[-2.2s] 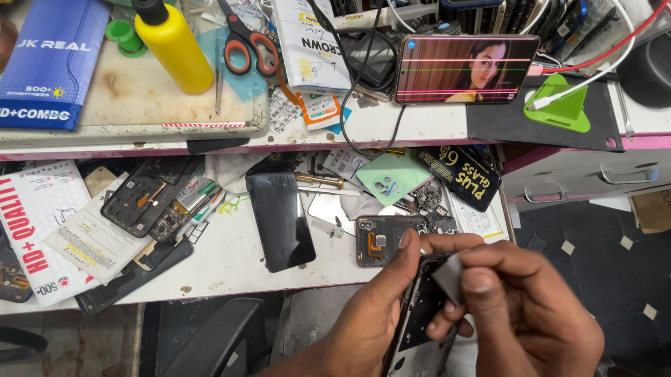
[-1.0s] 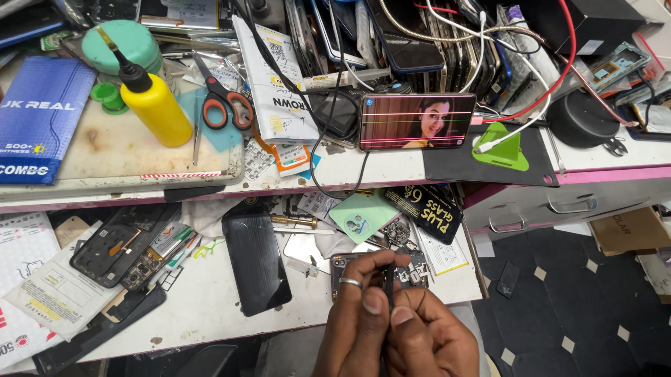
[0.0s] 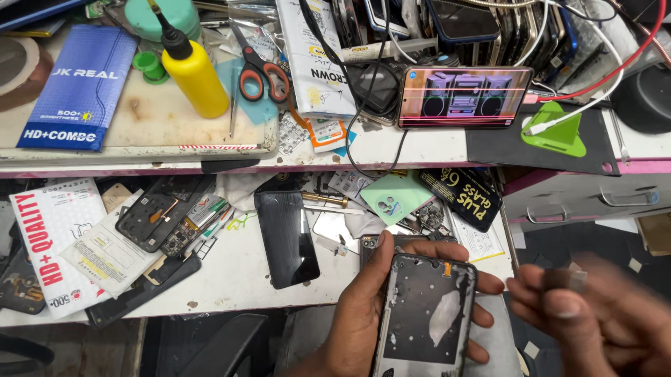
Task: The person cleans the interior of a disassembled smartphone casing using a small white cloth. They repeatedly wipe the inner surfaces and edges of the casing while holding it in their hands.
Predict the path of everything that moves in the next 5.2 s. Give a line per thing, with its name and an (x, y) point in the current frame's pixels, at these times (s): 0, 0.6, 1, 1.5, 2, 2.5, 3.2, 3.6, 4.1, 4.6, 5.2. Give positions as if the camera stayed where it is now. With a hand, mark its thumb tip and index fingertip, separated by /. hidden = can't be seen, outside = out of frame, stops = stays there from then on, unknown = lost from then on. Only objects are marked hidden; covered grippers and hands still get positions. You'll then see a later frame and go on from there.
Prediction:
disassembled smartphone casing: (423, 343) (417, 344) (413, 347) (415, 350) (415, 360) (410, 359) (408, 359) (409, 348) (416, 337) stops
small flat grey scraper blade: (566, 279) (420, 269) (418, 269) (415, 274) (410, 285) (410, 285) (400, 300) (412, 279) (427, 261) (427, 261) (422, 266)
left hand: (378, 232)/(459, 257) (384, 238)/(456, 256) (381, 238)/(463, 261) (390, 240)/(474, 268) (386, 237)/(478, 265) (389, 238)/(478, 266) (386, 237)/(437, 279) (387, 231)/(432, 278) (402, 243)/(441, 276) (404, 241)/(444, 277) (396, 243)/(442, 257)
right hand: (551, 279)/(564, 255) (435, 274)/(449, 259) (436, 276)/(447, 261) (433, 276)/(439, 263) (432, 285)/(436, 266) (429, 284)/(434, 264) (421, 304)/(413, 279) (426, 280)/(425, 257) (444, 263)/(447, 246) (444, 262)/(450, 245) (436, 267)/(439, 249)

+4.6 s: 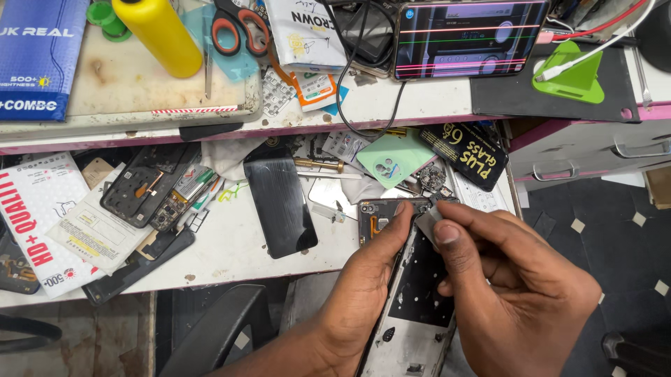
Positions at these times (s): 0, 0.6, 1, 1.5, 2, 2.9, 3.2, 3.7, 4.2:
disassembled smartphone casing: (417, 304) (415, 304) (414, 303) (411, 304) (408, 300) (407, 298) (407, 292) (404, 295) (400, 297)
small flat grey scraper blade: (428, 223) (422, 228) (422, 225) (414, 243) (413, 232) (393, 258) (396, 252) (388, 256) (383, 258)
left hand: (402, 203)/(446, 240) (393, 205)/(445, 219) (396, 203)/(446, 216) (391, 204)/(442, 213) (388, 202)/(455, 222) (373, 191)/(446, 201) (370, 190)/(448, 199) (361, 188)/(454, 198) (354, 189)/(446, 199)
right hand: (446, 223)/(454, 204) (438, 229)/(441, 210) (442, 226)/(444, 208) (435, 230)/(435, 214) (437, 231)/(430, 218) (416, 244)/(414, 229) (415, 245)/(412, 226) (411, 242)/(409, 228) (405, 247)/(403, 230)

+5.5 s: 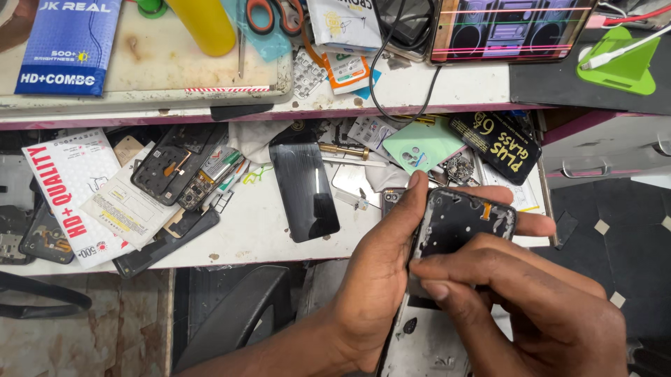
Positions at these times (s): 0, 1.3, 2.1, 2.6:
disassembled smartphone casing: (446, 288) (435, 262) (452, 282) (444, 275)
left hand: (405, 170)/(501, 199) (417, 179)/(467, 162) (400, 159)/(503, 179) (397, 171)/(485, 168)
right hand: (444, 287)/(429, 265) (441, 245)/(459, 218) (489, 282)/(482, 298) (411, 281)/(443, 230)

